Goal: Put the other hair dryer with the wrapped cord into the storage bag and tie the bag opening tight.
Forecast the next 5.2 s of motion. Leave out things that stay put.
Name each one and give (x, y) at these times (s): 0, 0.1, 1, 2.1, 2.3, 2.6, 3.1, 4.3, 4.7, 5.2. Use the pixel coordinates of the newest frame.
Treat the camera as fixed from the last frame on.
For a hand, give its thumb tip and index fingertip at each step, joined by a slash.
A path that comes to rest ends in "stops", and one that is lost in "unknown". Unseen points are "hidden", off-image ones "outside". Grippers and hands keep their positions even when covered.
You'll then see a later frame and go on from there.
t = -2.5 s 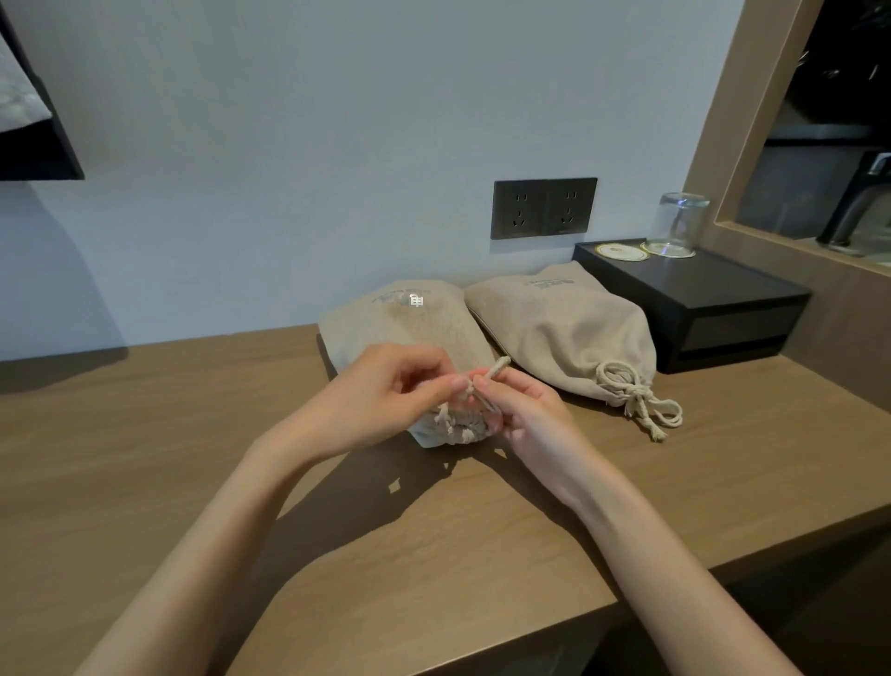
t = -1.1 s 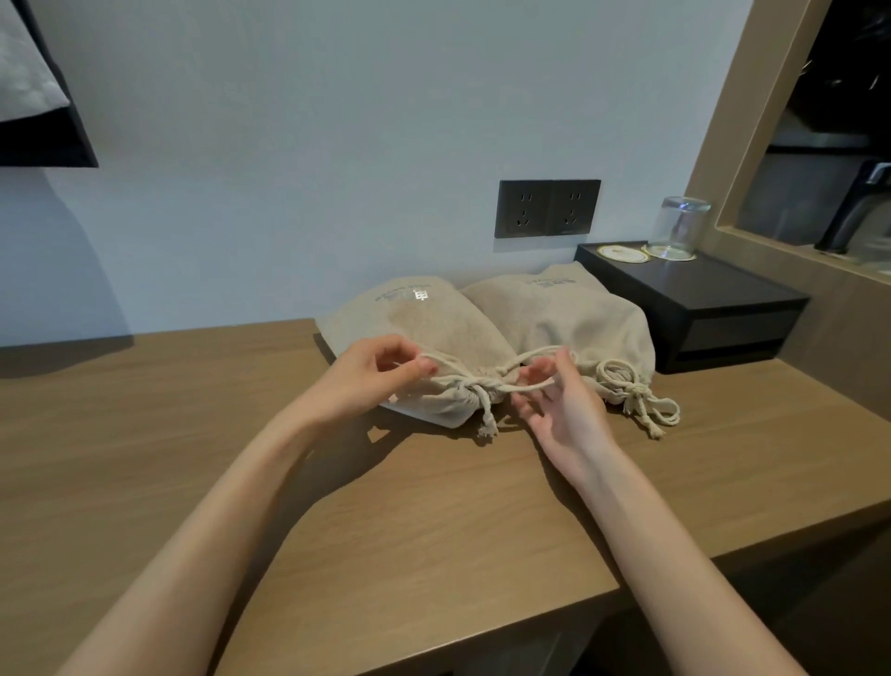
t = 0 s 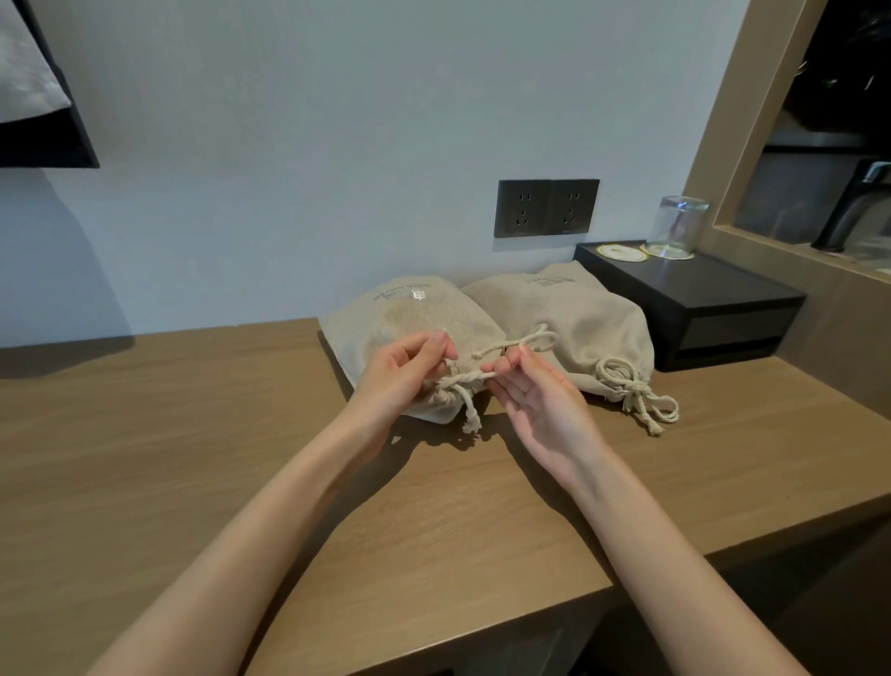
left hand: (447, 329)/(460, 362) (446, 335)/(457, 366) (470, 370)/(475, 376) (465, 395)/(455, 419) (475, 398)/(462, 423) (487, 409)/(462, 401) (479, 401)/(473, 400) (476, 391)/(490, 382) (448, 369)/(456, 371) (459, 382)/(443, 404)
right hand: (512, 352)/(503, 361) (517, 352)/(512, 360) (463, 409)/(460, 429) (480, 406)/(483, 386) (477, 408)/(475, 387) (486, 389)/(481, 377) (486, 393)/(485, 379) (485, 387)/(491, 374) (515, 380)/(509, 377) (504, 383)/(519, 404)

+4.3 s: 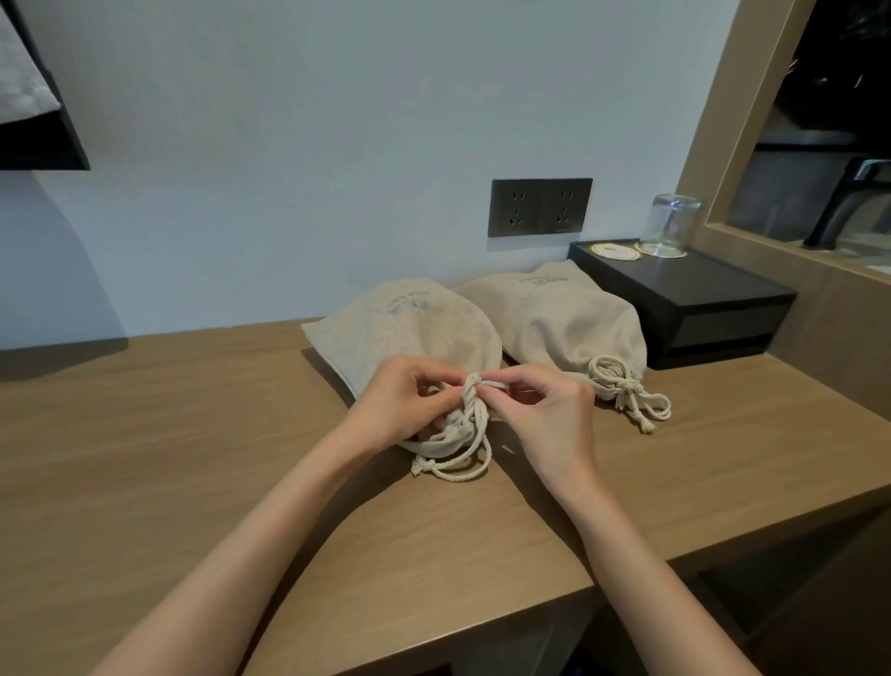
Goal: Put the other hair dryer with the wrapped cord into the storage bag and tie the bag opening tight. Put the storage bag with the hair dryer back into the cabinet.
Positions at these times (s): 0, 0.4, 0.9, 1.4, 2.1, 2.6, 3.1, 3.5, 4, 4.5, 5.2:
beige drawstring storage bag: (412, 348) (411, 348) (409, 350) (414, 350) (413, 353) (407, 357) (407, 363) (407, 370) (485, 364) (780, 570) outside
left hand: (469, 390)/(483, 381) (441, 369)/(448, 371) (452, 381)/(436, 403) (434, 377)/(423, 404) (445, 381)/(435, 404) (369, 331)/(336, 303) (391, 325)/(355, 302) (397, 333)/(364, 309) (479, 320)/(430, 269) (789, 535)/(702, 412) outside
right hand: (477, 386)/(483, 373) (508, 379)/(501, 376) (497, 382)/(510, 402) (516, 382)/(544, 398) (522, 389)/(537, 408) (476, 330)/(473, 316) (409, 304)/(443, 288) (420, 321)/(442, 306) (511, 295)/(555, 255) (853, 497)/outside outside

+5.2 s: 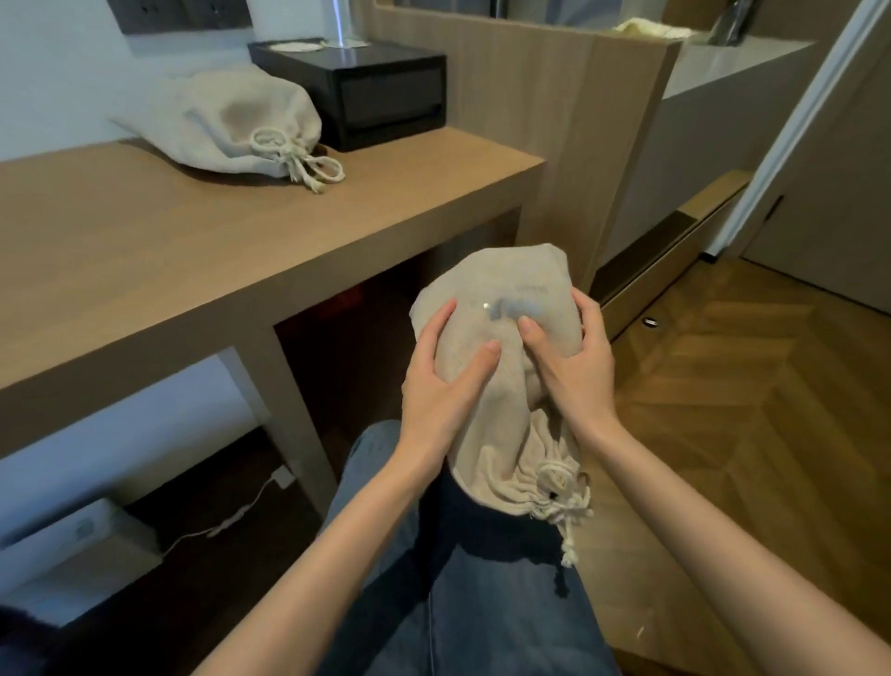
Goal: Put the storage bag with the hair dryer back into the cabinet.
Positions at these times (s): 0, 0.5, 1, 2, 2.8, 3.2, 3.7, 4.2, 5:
beige drawstring storage bag: (501, 369) (442, 360) (423, 340) (417, 328) (420, 310) (404, 319) stops
beige drawstring storage bag: (230, 123) (230, 123) (230, 123) (230, 123) (230, 123) (230, 123) (230, 123) (230, 123) (205, 95)
left hand: (493, 342)/(456, 295) (435, 365)/(408, 358) (426, 348)/(396, 352) (418, 377)/(402, 363) (398, 355)/(388, 337) (408, 353)/(400, 336) (432, 306)/(439, 278) (315, 165)/(325, 128) (188, 155)/(160, 115)
right hand: (523, 316)/(560, 284) (449, 351)/(466, 325) (437, 357)/(450, 335) (435, 398)/(424, 352) (418, 360)/(416, 319) (445, 355)/(438, 346) (468, 300)/(452, 274) (399, 172)/(374, 131) (249, 170)/(256, 149)

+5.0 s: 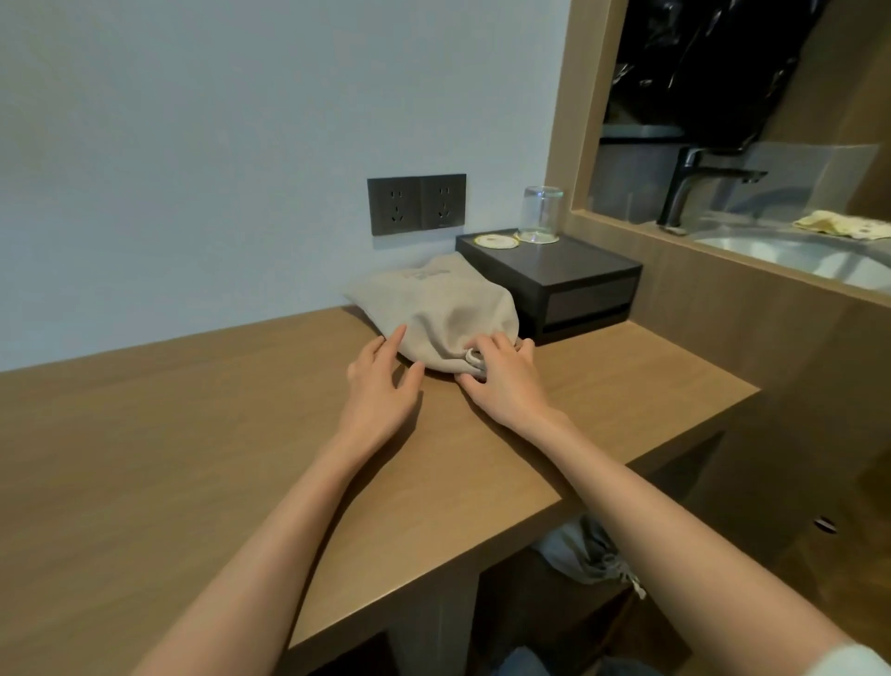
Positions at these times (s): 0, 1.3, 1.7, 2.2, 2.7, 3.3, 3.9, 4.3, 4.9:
beige drawstring storage bag: (443, 312) (453, 357) (465, 387) (577, 419) (773, 625) outside (540, 621) (508, 587) (493, 573)
left hand: (417, 361)/(400, 322) (444, 325)/(396, 292) (455, 365)/(405, 311) (588, 427)/(505, 328) outside/(697, 516) outside/(601, 581) (524, 622)/(518, 621) (499, 582)/(456, 556) (506, 656)/(497, 589)
right hand: (458, 370)/(465, 348) (466, 331)/(475, 307) (488, 366)/(497, 326) (639, 417)/(659, 357) (869, 655)/outside (705, 670)/(716, 622) (551, 602)/(559, 566) (515, 569)/(521, 543) (537, 587)/(531, 562)

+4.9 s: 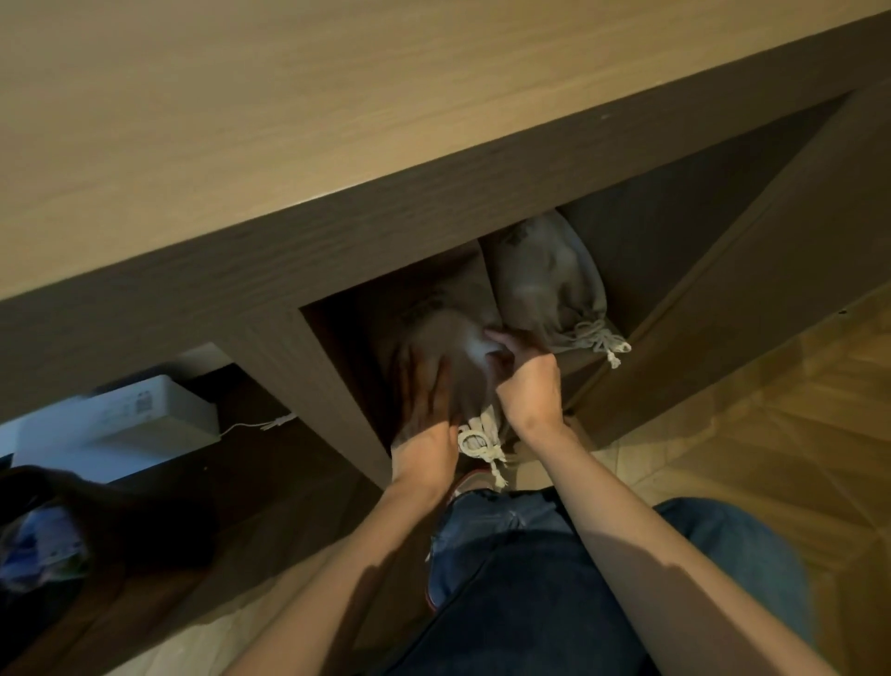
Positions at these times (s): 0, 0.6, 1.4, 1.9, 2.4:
beige drawstring storage bag: (439, 342) (425, 326) (421, 316) stops
left hand: (448, 420)/(440, 358) (440, 379)/(409, 316) (501, 361)/(488, 365) (529, 342)/(504, 311) (495, 314)/(507, 304)
right hand: (490, 355)/(487, 330) (467, 336)/(457, 300) (577, 356)/(568, 320) (590, 351)/(589, 334) (575, 358)/(577, 342)

